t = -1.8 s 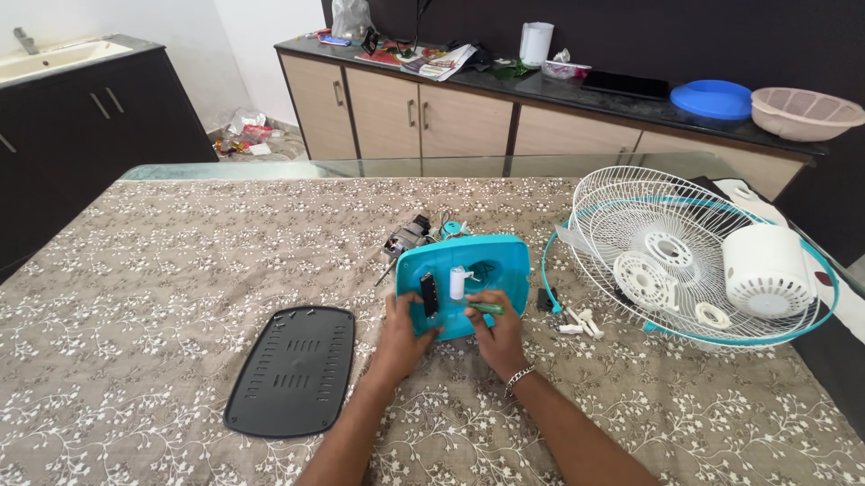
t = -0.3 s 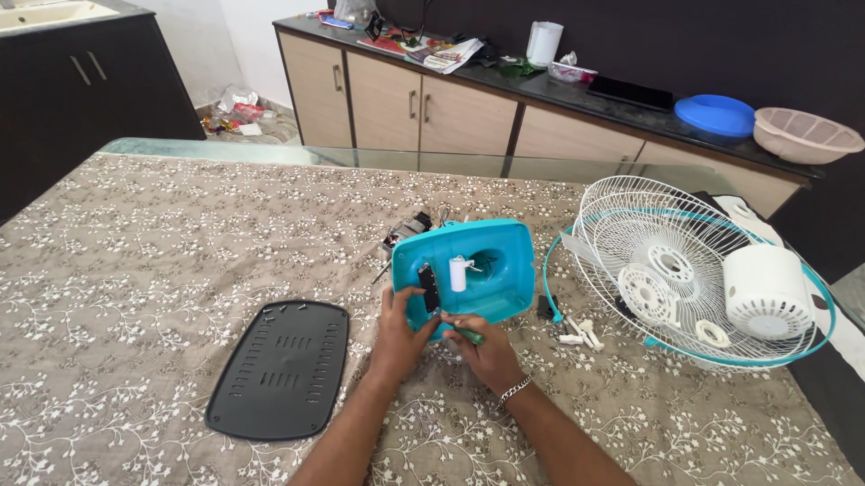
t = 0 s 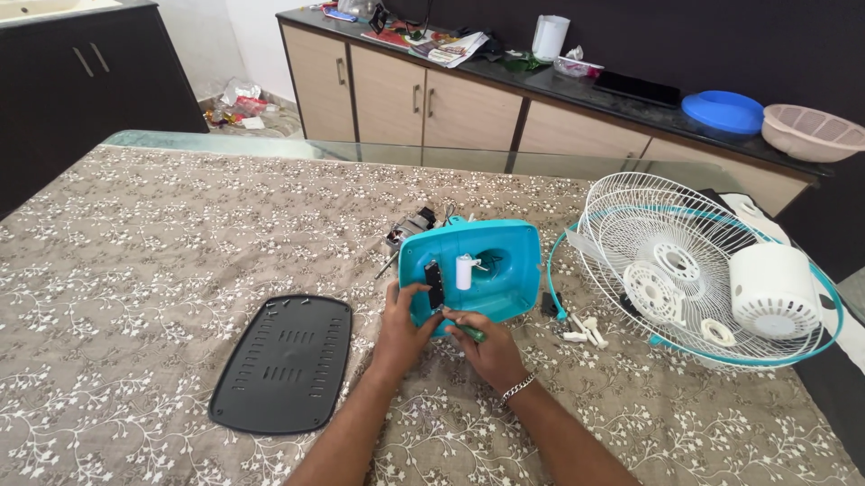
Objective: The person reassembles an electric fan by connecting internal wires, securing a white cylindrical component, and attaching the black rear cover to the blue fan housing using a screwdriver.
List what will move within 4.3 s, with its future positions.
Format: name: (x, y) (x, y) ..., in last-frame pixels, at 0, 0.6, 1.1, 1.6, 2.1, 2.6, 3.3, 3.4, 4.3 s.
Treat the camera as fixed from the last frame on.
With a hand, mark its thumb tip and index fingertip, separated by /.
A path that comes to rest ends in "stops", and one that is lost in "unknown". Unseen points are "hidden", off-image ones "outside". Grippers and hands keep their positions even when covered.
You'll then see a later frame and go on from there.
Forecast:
green-handled screwdriver: (465, 329) (459, 332) (454, 340) (449, 349) (452, 346) (448, 345) (442, 342) (441, 343) (470, 326)
left hand: (440, 316)/(425, 286) (438, 319)/(425, 287) (439, 318)/(424, 288) (445, 318)/(425, 289) (442, 316)/(423, 287) (437, 317)/(423, 287) (435, 323)/(422, 291) (434, 323)/(421, 291) (405, 310)/(402, 301)
right hand: (448, 332)/(461, 320) (443, 335)/(459, 320) (450, 342)/(441, 329) (429, 362)/(423, 352) (432, 359)/(424, 348) (443, 360)/(427, 354) (445, 354)/(424, 352) (443, 355)/(423, 352) (455, 334)/(460, 295)

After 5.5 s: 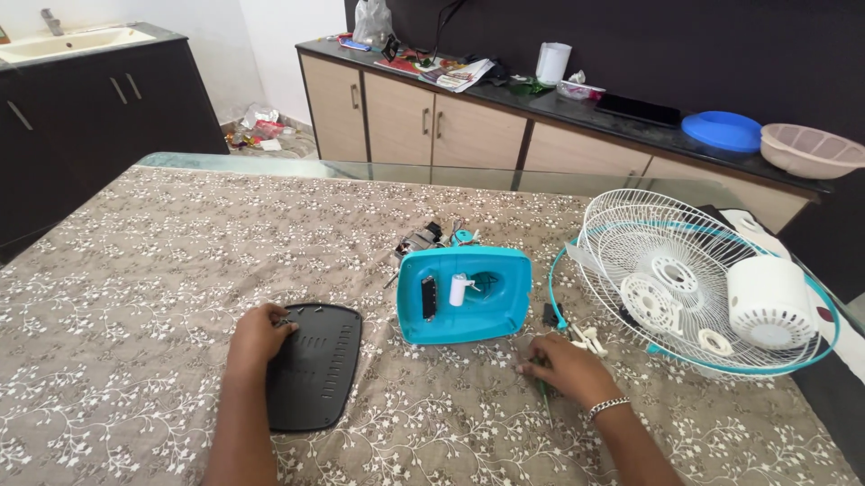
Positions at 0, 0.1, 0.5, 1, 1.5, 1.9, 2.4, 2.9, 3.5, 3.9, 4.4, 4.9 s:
black vented cover plate: (303, 366) (303, 366) (307, 362) (316, 392) (387, 420) (408, 420) stops
green-handled screwdriver: (545, 393) (543, 392) (551, 396) (573, 394) (572, 387) (571, 380) stops
left hand: (297, 327)/(283, 313) (295, 326)/(279, 311) (277, 321)/(272, 301) (294, 334)/(296, 305) (383, 347)/(390, 334) (434, 359)/(435, 342) (441, 374)/(434, 363) (442, 365)/(428, 353) (459, 347)/(457, 340) (488, 340)/(479, 323) (456, 377)/(451, 353) (439, 369)/(439, 365)
right hand: (520, 369)/(534, 357) (520, 371)/(535, 360) (522, 374)/(526, 353) (551, 369)/(549, 355) (486, 368)/(496, 351) (453, 406)/(451, 361) (458, 372)/(460, 360) (466, 361)/(466, 350) (490, 321)/(484, 324) (499, 323)/(481, 331) (508, 313)/(503, 328) (509, 315)/(502, 331)

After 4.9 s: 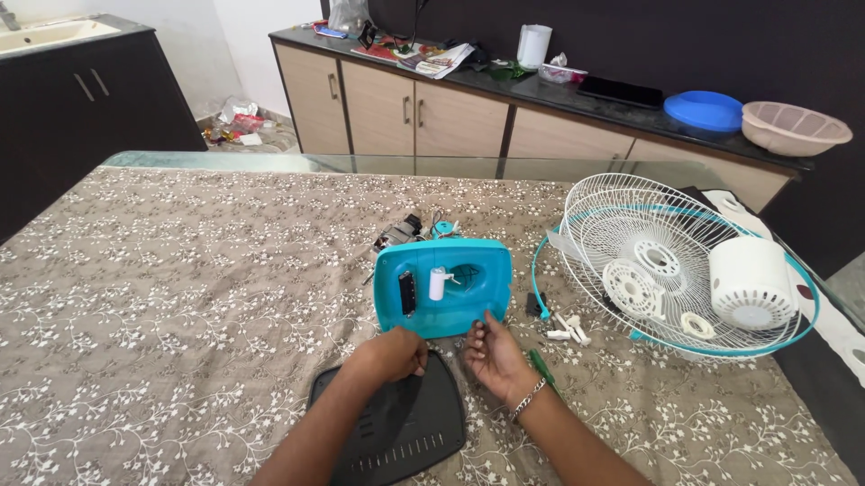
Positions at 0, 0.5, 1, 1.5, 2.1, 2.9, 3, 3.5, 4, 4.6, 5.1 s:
black vented cover plate: (388, 420) (388, 420) (388, 420) (388, 420) (388, 420) (388, 420) (388, 420) (388, 420) (385, 420) (388, 368) (455, 289)
left hand: (417, 370)/(417, 366) (445, 345)/(446, 336) (430, 367)/(412, 356) (419, 359)/(418, 353) (422, 361)/(423, 353) (451, 344)/(450, 324) (450, 345)/(449, 327) (439, 359)/(436, 343) (336, 378)/(329, 362) (343, 320)/(351, 317) (406, 368)/(403, 322)
right hand: (488, 311)/(481, 328) (487, 316)/(474, 330) (477, 320)/(475, 334) (474, 321)/(472, 337) (477, 319)/(470, 335) (494, 316)/(507, 342) (519, 323)/(525, 334) (542, 353)/(551, 354) (541, 356)/(547, 353) (513, 336)/(494, 380) (534, 294)/(510, 288)

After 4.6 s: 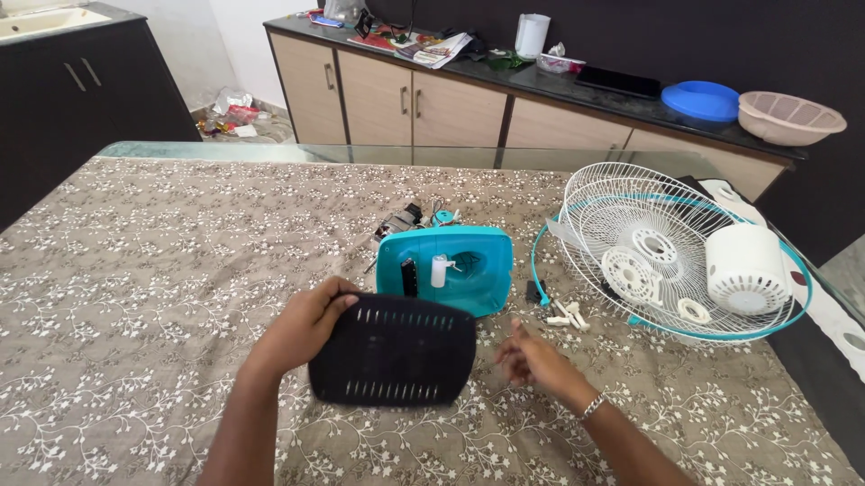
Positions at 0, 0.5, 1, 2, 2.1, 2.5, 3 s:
blue plastic fan base housing: (445, 271) (445, 271) (445, 271) (429, 273) (427, 274) (436, 283) (439, 277)
black vented cover plate: (393, 350) (459, 274) (452, 284) (429, 284) (427, 285) (436, 283) (438, 283)
left hand: (349, 302)/(357, 300) (415, 345)/(411, 301) (388, 293)/(377, 276) (366, 280)/(360, 262) (362, 278)/(358, 257) (367, 279)/(363, 256) (373, 278)/(369, 257)
right hand: (515, 319)/(496, 363) (536, 278)/(513, 273) (513, 283)/(518, 272) (494, 282)/(502, 275) (490, 285)/(498, 285) (501, 277)/(507, 278) (504, 280)/(508, 279)

